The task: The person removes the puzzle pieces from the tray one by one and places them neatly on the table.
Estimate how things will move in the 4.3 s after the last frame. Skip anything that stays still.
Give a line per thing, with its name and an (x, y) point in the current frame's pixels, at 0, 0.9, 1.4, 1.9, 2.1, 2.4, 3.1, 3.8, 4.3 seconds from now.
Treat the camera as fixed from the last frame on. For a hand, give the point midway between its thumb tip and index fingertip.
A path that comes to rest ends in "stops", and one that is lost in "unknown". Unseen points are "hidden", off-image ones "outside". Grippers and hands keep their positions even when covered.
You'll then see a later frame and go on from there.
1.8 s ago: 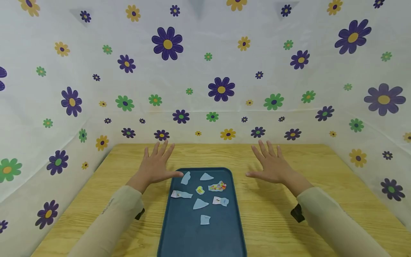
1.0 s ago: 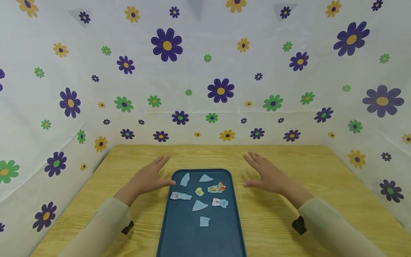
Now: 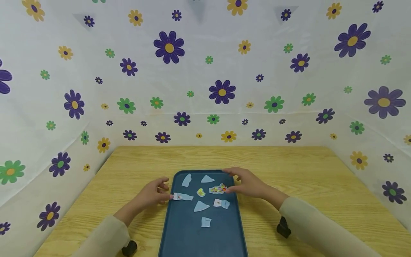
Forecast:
multicolored patterned puzzle piece: (218, 189) (218, 189) (218, 190) (218, 191) (218, 190) (218, 190) (225, 178) (238, 165) (244, 160)
right hand: (224, 179) (221, 186) (220, 188) (221, 189) (221, 189) (222, 189) (229, 176) (241, 165) (246, 159)

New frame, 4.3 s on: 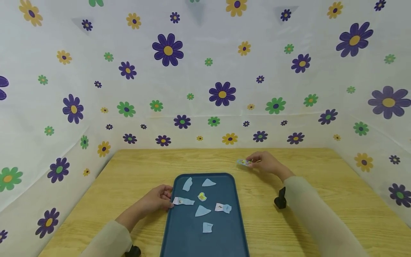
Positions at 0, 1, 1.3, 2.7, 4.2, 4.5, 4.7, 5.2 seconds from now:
right hand: (248, 162) (250, 158) (250, 158) (251, 158) (239, 182) (234, 192) (231, 197) (226, 202)

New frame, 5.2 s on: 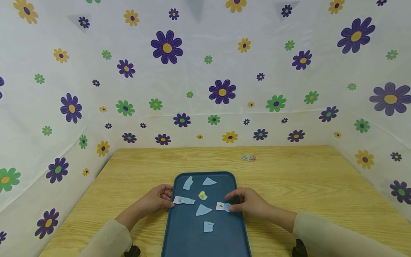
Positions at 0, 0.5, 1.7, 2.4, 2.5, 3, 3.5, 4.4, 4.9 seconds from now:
pink and blue puzzle piece: (223, 206) (224, 206) (225, 207) (229, 202) (230, 200) (235, 193) (244, 183) (253, 165) (252, 163)
right hand: (227, 201) (224, 203) (224, 205) (228, 200) (228, 198) (234, 191) (243, 181) (251, 163) (250, 162)

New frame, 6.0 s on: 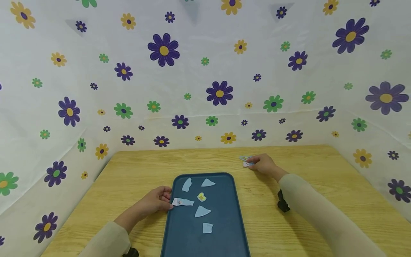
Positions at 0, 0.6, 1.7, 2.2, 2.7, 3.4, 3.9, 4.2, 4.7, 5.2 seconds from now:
right hand: (248, 163) (248, 164) (247, 160) (240, 163) (228, 168) (211, 176) (206, 179) (206, 180) stops

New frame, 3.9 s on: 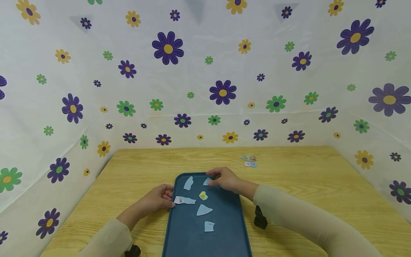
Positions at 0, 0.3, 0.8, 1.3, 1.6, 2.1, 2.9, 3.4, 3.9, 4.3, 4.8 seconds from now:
light blue triangular puzzle piece: (208, 182) (208, 182) (208, 182) (208, 182) (208, 183) (213, 181) (237, 174) (248, 172) stops
right hand: (208, 177) (207, 179) (207, 180) (207, 181) (207, 181) (212, 180) (236, 173) (246, 170) stops

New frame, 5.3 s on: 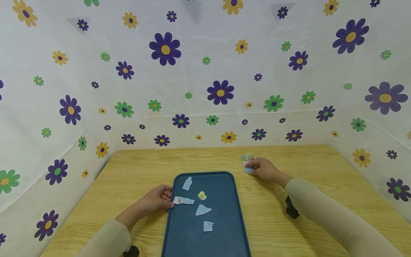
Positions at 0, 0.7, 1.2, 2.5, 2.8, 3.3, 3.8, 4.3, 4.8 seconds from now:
right hand: (247, 169) (247, 167) (244, 165) (214, 181) (207, 185) (202, 191) stops

